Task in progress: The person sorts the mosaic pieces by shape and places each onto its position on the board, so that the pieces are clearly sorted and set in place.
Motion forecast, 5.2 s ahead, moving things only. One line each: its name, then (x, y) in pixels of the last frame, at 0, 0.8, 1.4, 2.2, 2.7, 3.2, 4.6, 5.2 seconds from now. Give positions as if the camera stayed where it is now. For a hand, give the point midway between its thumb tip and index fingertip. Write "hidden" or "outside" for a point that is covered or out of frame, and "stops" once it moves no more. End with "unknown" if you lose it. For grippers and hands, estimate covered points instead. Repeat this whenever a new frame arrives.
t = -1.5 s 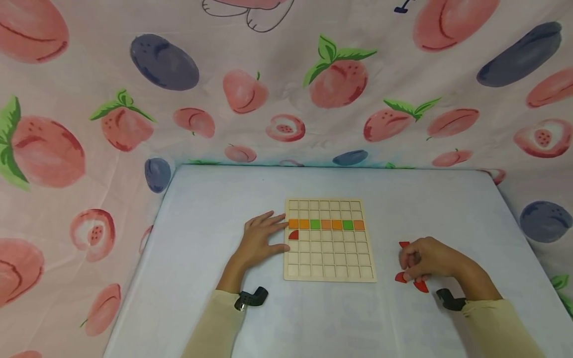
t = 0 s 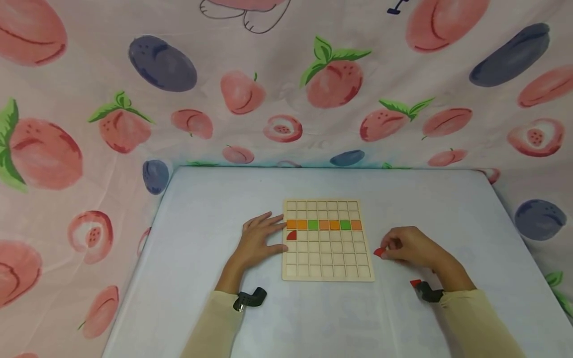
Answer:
red quarter-circle mosaic piece: (380, 253) (373, 242) (363, 238) (335, 229) (315, 229) (304, 231) (303, 236) (303, 235)
right hand: (383, 252) (378, 243) (366, 236) (338, 229) (319, 227) (307, 228) (307, 232) (307, 233)

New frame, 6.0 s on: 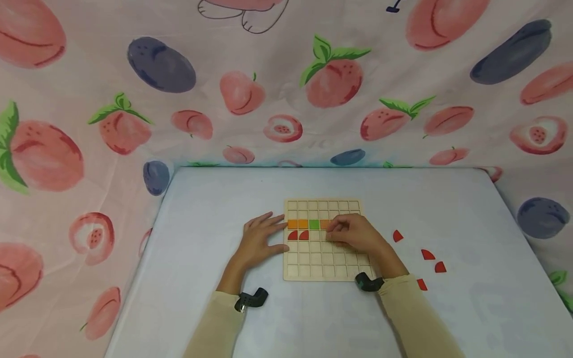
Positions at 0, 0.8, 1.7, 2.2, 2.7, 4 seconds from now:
red quarter-circle mosaic piece: (421, 284) (421, 284) (413, 271) (409, 253) (408, 245) (341, 232)
right hand: (329, 235) (391, 252) (412, 264) (409, 256) (407, 248) (344, 231)

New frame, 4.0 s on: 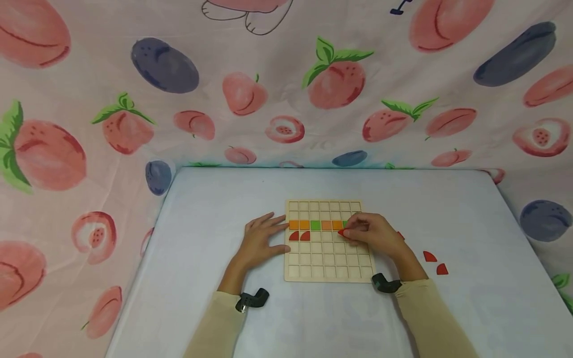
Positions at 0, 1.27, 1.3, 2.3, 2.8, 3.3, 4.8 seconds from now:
red quarter-circle mosaic piece: (343, 233) (317, 234) stops
right hand: (345, 232) (320, 231) (320, 231) (320, 233) (319, 234) (321, 234) (398, 234)

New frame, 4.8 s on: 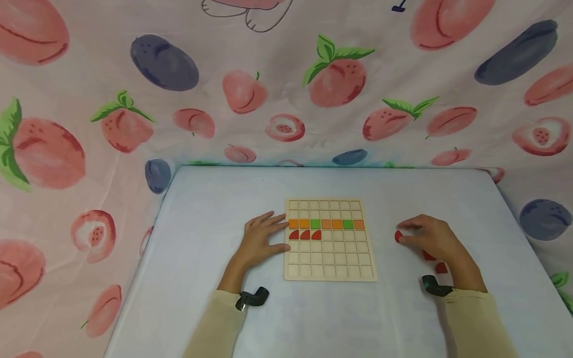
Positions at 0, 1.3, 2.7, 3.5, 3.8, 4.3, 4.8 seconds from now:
red quarter-circle mosaic piece: (398, 237) (376, 236) (333, 233) (328, 235) stops
right hand: (398, 233) (378, 233) (335, 229) (330, 230) stops

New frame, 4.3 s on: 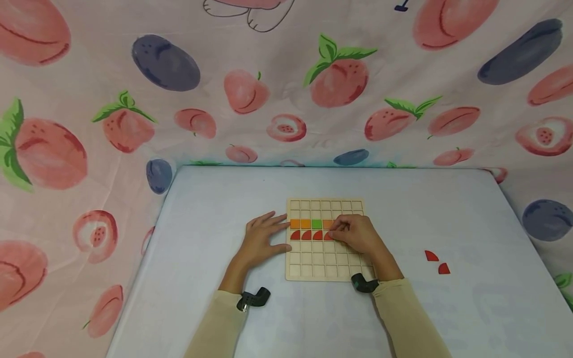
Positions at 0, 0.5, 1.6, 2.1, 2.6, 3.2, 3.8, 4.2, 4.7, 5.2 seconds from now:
red quarter-circle mosaic piece: (444, 268) (444, 268) (444, 268) (444, 268) (444, 272) (424, 261) (402, 245) (401, 246) (387, 241) (374, 233)
red quarter-circle mosaic piece: (432, 256) (432, 256) (432, 256) (432, 256) (432, 256) (422, 253) (384, 248) stops
right hand: (331, 233) (333, 233) (379, 236) (420, 247) (436, 260) (421, 257) (402, 248) (400, 249) (382, 240) (369, 235)

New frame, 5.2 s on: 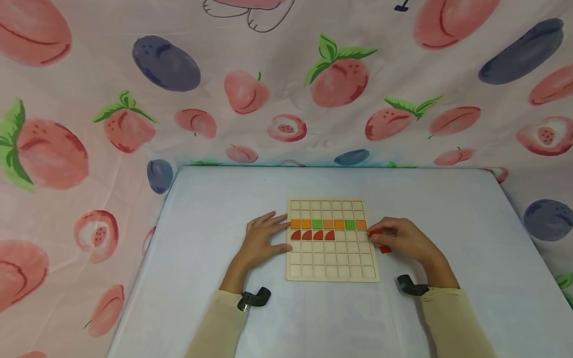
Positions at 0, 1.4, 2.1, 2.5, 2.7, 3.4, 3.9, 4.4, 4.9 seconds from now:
red quarter-circle mosaic piece: (374, 233) (341, 234) stops
right hand: (370, 235) (345, 231) (344, 230) (344, 232) (343, 232) (345, 233) (346, 233) (363, 234) (381, 243)

